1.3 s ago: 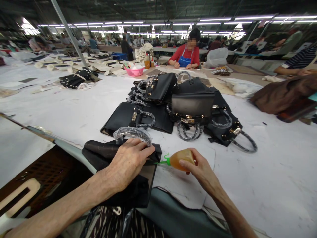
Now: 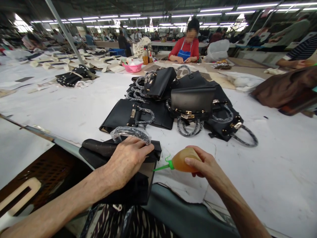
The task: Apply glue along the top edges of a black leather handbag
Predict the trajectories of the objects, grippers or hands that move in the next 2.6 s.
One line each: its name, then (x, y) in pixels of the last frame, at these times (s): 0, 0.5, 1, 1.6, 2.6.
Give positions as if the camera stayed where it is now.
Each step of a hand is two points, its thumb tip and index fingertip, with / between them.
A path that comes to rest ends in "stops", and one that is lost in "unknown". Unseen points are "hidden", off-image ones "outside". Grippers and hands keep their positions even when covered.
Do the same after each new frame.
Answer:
amber glue bottle with green nozzle: (185, 160) (186, 165) (190, 167) (191, 175) (196, 187)
right hand: (186, 157)/(184, 151) (186, 162)/(183, 155) (189, 164)/(185, 156) (192, 172)/(186, 165) (196, 183)/(191, 172)

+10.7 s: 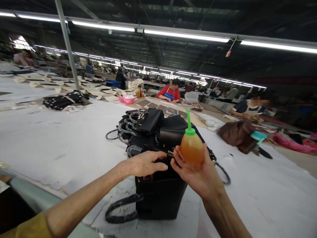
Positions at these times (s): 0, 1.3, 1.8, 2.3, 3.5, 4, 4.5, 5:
amber glue bottle with green nozzle: (192, 147) (194, 163) (193, 167) (194, 167) (185, 171) (177, 169) (177, 173) (175, 177)
black leather handbag with wrapped handles: (159, 188) (146, 188) (150, 190) (152, 188) (106, 209) (104, 210) (104, 212) (103, 214)
left hand: (165, 172)/(168, 160) (144, 171)/(141, 148) (149, 164)/(140, 161) (140, 162)/(143, 160) (132, 163)/(133, 163) (131, 167)/(133, 167) stops
right hand: (200, 142)/(184, 144) (203, 154)/(185, 155) (203, 153)/(183, 157) (206, 155)/(186, 158) (183, 175)/(190, 158) (176, 174)/(182, 158) (175, 181)/(182, 162) (173, 183)/(180, 165)

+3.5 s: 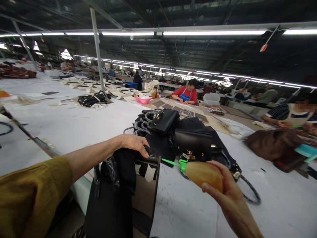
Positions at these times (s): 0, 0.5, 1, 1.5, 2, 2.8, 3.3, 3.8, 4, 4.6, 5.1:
amber glue bottle with green nozzle: (202, 175) (194, 172) (193, 176) (191, 180) (191, 181) (189, 187) (188, 199) (187, 211) (186, 216) (185, 223) (193, 192)
black leather handbag with wrapped handles: (124, 195) (122, 196) (122, 198) (121, 199) (122, 200) (122, 204) (122, 206) (123, 204) (123, 204) (122, 201) (137, 174)
left hand: (147, 159)/(148, 159) (146, 162)/(148, 163) (147, 163)/(149, 165) (146, 163)/(147, 164) (146, 164)/(148, 164) (147, 166)/(149, 166) (148, 167)/(149, 167) (147, 167)/(149, 167) (147, 167)/(149, 167) (148, 171)/(150, 171) (153, 158)/(154, 158)
right hand: (201, 178)/(209, 163) (192, 176)/(200, 161) (191, 182)/(199, 165) (189, 185)/(196, 168) (190, 186)/(196, 170) (187, 192)/(192, 175) (187, 205)/(191, 185) (185, 217)/(188, 196) (184, 225)/(187, 201) (186, 227)/(187, 205) (196, 191)/(193, 184)

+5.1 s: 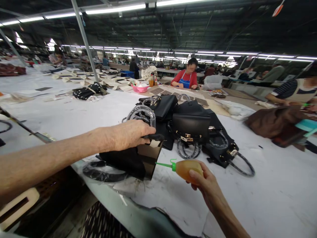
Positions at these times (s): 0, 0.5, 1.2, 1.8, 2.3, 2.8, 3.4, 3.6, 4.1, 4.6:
amber glue bottle with green nozzle: (188, 170) (181, 162) (177, 166) (177, 172) (177, 174) (177, 175) (176, 180) (176, 184) (174, 193) (175, 202)
black leather handbag with wrapped handles: (131, 157) (130, 174) (128, 180) (126, 184) (125, 186) stops
left hand: (147, 142)/(148, 142) (148, 154)/(147, 152) (145, 160)/(145, 156) (144, 164)/(145, 160) (143, 166)/(145, 162) (143, 168)/(145, 164) stops
right hand: (190, 169)/(189, 163) (179, 163)/(185, 155) (175, 166)/(181, 158) (176, 173)/(180, 165) (176, 173)/(179, 167) (176, 173)/(179, 168) (175, 179)/(177, 172) (175, 183)/(176, 175) (174, 193)/(175, 183) (177, 202)/(175, 191)

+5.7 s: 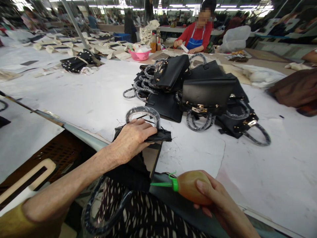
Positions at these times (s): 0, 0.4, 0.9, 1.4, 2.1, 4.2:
amber glue bottle with green nozzle: (193, 186) (193, 193) (192, 177) (186, 161) (272, 144) (207, 86)
black leather handbag with wrapped handles: (133, 159) (133, 159) (133, 160) (134, 156) (135, 145) (153, 130)
left hand: (153, 140)/(154, 136) (153, 141)/(154, 136) (154, 140)/(153, 137) (153, 137)/(153, 133) (153, 123)/(155, 116) (118, 164)/(127, 160)
right hand: (196, 179)/(188, 181) (195, 188)/(191, 184) (190, 180)/(195, 166) (183, 166)/(189, 152) (290, 141)/(252, 134) (223, 74)/(194, 85)

